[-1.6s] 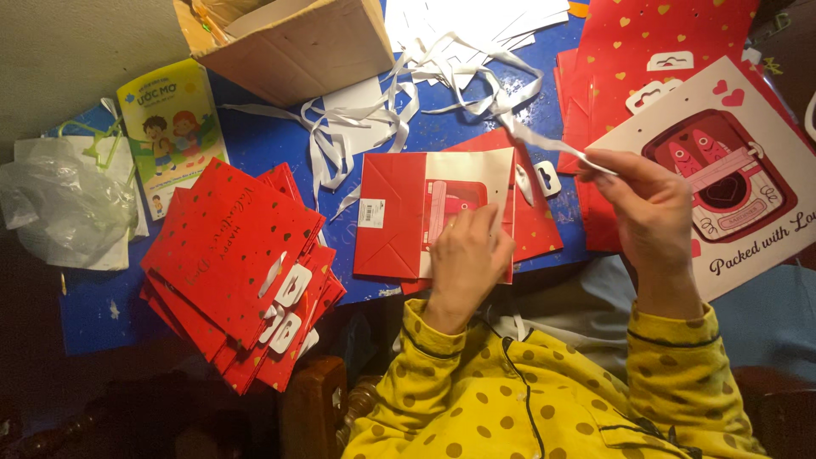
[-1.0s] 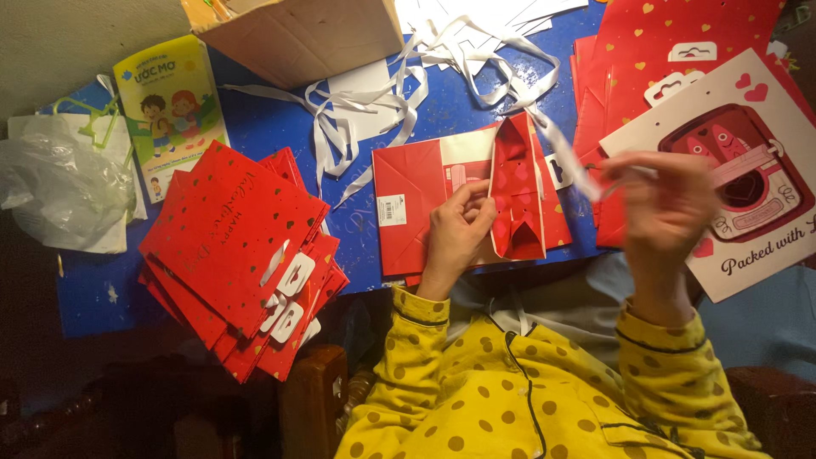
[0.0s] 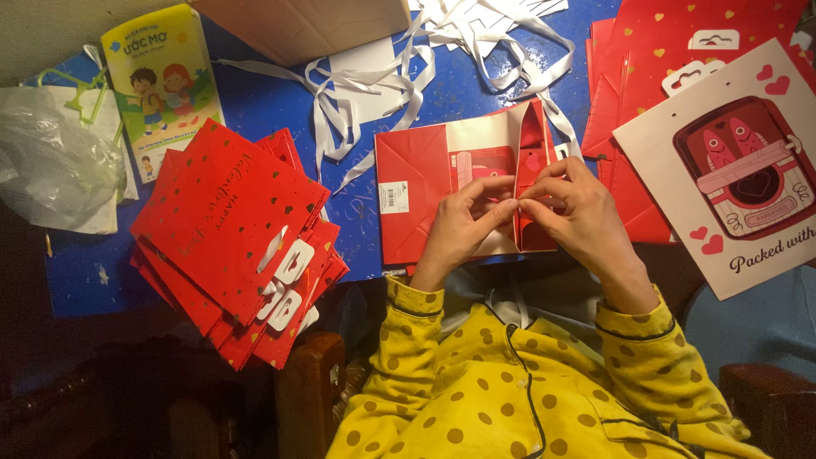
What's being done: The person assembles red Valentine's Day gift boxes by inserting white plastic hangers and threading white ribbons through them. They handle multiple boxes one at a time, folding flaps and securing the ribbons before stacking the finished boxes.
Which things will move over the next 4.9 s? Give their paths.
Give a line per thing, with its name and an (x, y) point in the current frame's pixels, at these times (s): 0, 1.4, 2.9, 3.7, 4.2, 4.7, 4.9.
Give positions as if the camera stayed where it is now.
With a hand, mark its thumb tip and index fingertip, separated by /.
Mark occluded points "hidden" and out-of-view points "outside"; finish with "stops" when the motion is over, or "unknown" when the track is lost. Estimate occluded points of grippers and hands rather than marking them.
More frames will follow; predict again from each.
white ribbon: (561, 125) (560, 137) stops
left hand: (510, 205)/(512, 182) (485, 183)/(482, 182) (500, 198)/(503, 193) (509, 208)/(506, 207) (480, 192)/(486, 198) (512, 210)/(516, 203) (500, 200)/(507, 201)
right hand: (522, 203)/(525, 196) (523, 210)/(528, 202) (525, 212)/(527, 202) (543, 218)/(522, 191) (530, 212)/(523, 184) (529, 217)/(526, 188) (525, 217)/(525, 188)

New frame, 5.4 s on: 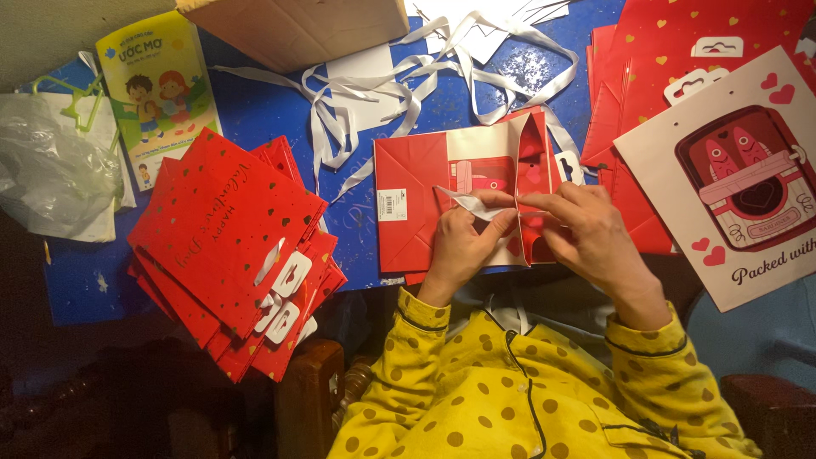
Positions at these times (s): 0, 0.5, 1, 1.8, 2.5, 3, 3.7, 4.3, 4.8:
red and cream sardine-print gift bag: (460, 196) (462, 197) (460, 193) (470, 187) (474, 183) (476, 184) (473, 191) stops
white ribbon: (564, 147) (560, 217) (582, 205) (573, 190) (576, 184) (578, 177) (515, 212) (476, 205) (479, 198)
white ribbon: hidden hidden hidden (581, 64) (581, 64) (583, 62) (582, 82) stops
left hand: (515, 215)/(509, 203) (505, 204)/(508, 202) (476, 191)/(481, 189) (505, 194)/(507, 189) (514, 193)/(515, 188) (515, 192)/(517, 188) (537, 212)/(530, 198) (501, 200)/(501, 200) (490, 195)/(490, 194)
right hand: (541, 226)/(525, 199) (578, 222)/(570, 187) (646, 189)/(652, 184) (580, 142)/(587, 136) (583, 130)/(588, 129) (574, 94)/(587, 90) (563, 194)/(567, 182) (532, 224)/(524, 202) (528, 211)/(526, 199)

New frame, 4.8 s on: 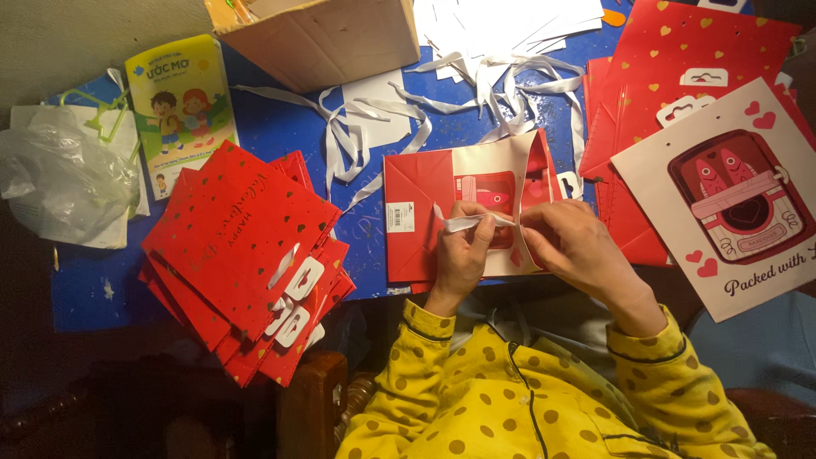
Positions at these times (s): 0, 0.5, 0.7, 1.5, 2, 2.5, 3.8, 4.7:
white ribbon: (478, 221) (474, 222) (472, 229) (453, 223) (453, 230) (460, 245) (493, 275) (485, 273)
left hand: (489, 217)/(489, 217) (503, 220)/(503, 210) (513, 226)/(513, 220) (475, 212)/(483, 213) (419, 222)/(444, 211) (406, 242)/(435, 195) (506, 352)/(498, 341) (495, 183)/(495, 172)
right hand: (525, 233)/(524, 222) (527, 232)/(525, 218) (529, 234)/(527, 220) (534, 221)/(531, 220) (525, 221)/(541, 230) (526, 219)/(527, 209) (498, 214)/(528, 168) (516, 213)/(517, 183)

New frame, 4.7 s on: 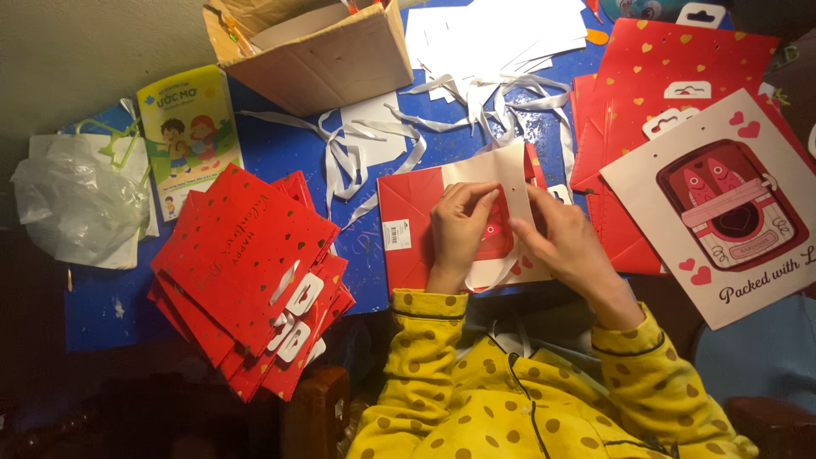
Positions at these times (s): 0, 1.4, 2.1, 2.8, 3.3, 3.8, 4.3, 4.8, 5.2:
white ribbon: (487, 283) (499, 286) (489, 282) (487, 274) (486, 275) (488, 263) (490, 257) (495, 250) (494, 244)
left hand: (494, 194)/(494, 184) (513, 200)/(512, 193) (503, 199)/(507, 188) (498, 198)/(503, 183) (497, 197)/(502, 183) (498, 196)/(501, 181) (495, 197)/(500, 183) (501, 202)/(504, 185) (497, 209)/(497, 182)
right hand: (516, 223)/(516, 193) (540, 203)/(527, 187) (536, 187)/(535, 184) (543, 185)/(540, 173) (528, 196)/(523, 189) (531, 197)/(529, 179) (531, 199)/(530, 179) (540, 191)/(537, 175) (537, 196)/(534, 189)

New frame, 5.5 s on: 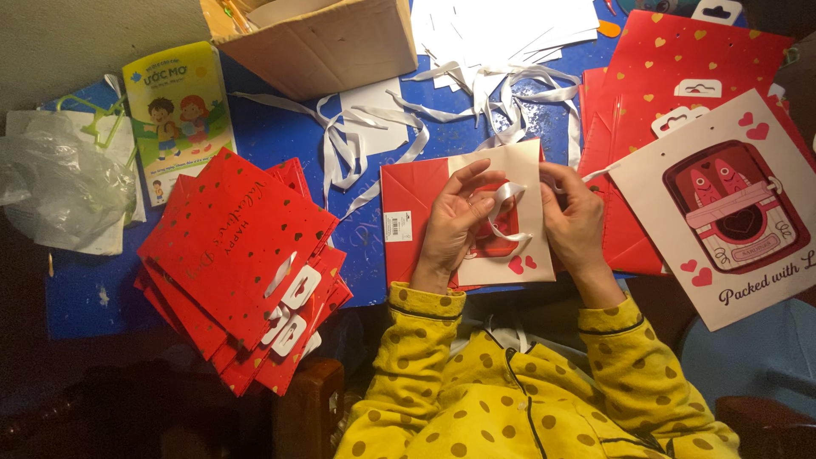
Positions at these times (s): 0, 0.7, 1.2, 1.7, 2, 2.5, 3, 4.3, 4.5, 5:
red and cream sardine-print gift bag: (467, 217) (468, 215) (468, 216) (468, 217) (468, 217) (469, 215) (467, 213) (494, 238) (509, 242) (482, 239)
white ribbon: (495, 219) (491, 211) (489, 215) (492, 219) (508, 207) (543, 190) (541, 185) (532, 235) (527, 236) (507, 229)
left hand: (491, 201)/(488, 162) (468, 191)/(467, 157) (479, 187)/(482, 164) (485, 194)/(487, 169) (491, 199)/(492, 174) (524, 211)/(518, 180) (536, 217)/(518, 171) (526, 276)/(553, 240) (515, 277)/(543, 241) (497, 263)/(514, 224)
right hand: (539, 184)/(538, 166) (541, 187)/(536, 180) (529, 197)/(524, 184) (534, 195)/(531, 189) (569, 181)/(565, 180) (595, 181)/(592, 177) (599, 181)/(596, 179) (538, 288)/(530, 277) (527, 293)/(523, 285) (581, 255)/(596, 198)

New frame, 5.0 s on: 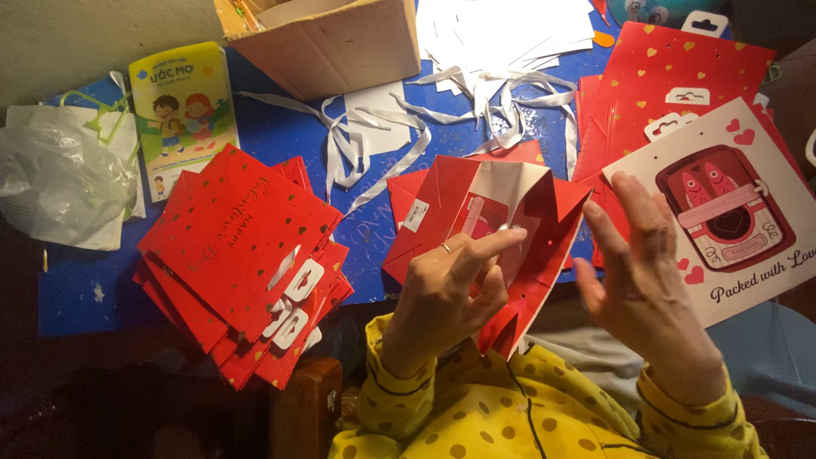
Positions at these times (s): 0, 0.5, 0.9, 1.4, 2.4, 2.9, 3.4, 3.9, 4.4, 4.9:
red and cream sardine-print gift bag: (481, 242) (470, 270) (467, 257) (457, 211) stops
white ribbon: (505, 232) (534, 243) (556, 252) (551, 233) (544, 206) (542, 203) (540, 204) (539, 205) hidden hidden
white ribbon: (569, 126) (569, 126) (569, 126) (569, 126) (569, 126) (569, 126) (569, 126) (561, 128) (538, 139) (534, 144)
left hand: (494, 266)/(511, 227) (524, 302)/(540, 272) (489, 320)/(476, 319) (525, 228)/(516, 209) (522, 223)/(512, 219) (516, 219)/(507, 215) (516, 221)/(506, 215) (516, 222)/(506, 216) (523, 229)/(513, 210) (517, 229)/(503, 216)
right hand: (576, 261)/(589, 204) (543, 275)/(534, 251) (567, 237)/(573, 233) (533, 241)/(530, 219) (569, 206)/(564, 181) (579, 191)/(573, 173) (563, 198)/(563, 172) (554, 200)/(562, 169) (526, 230)/(524, 192) (518, 246)/(507, 211)

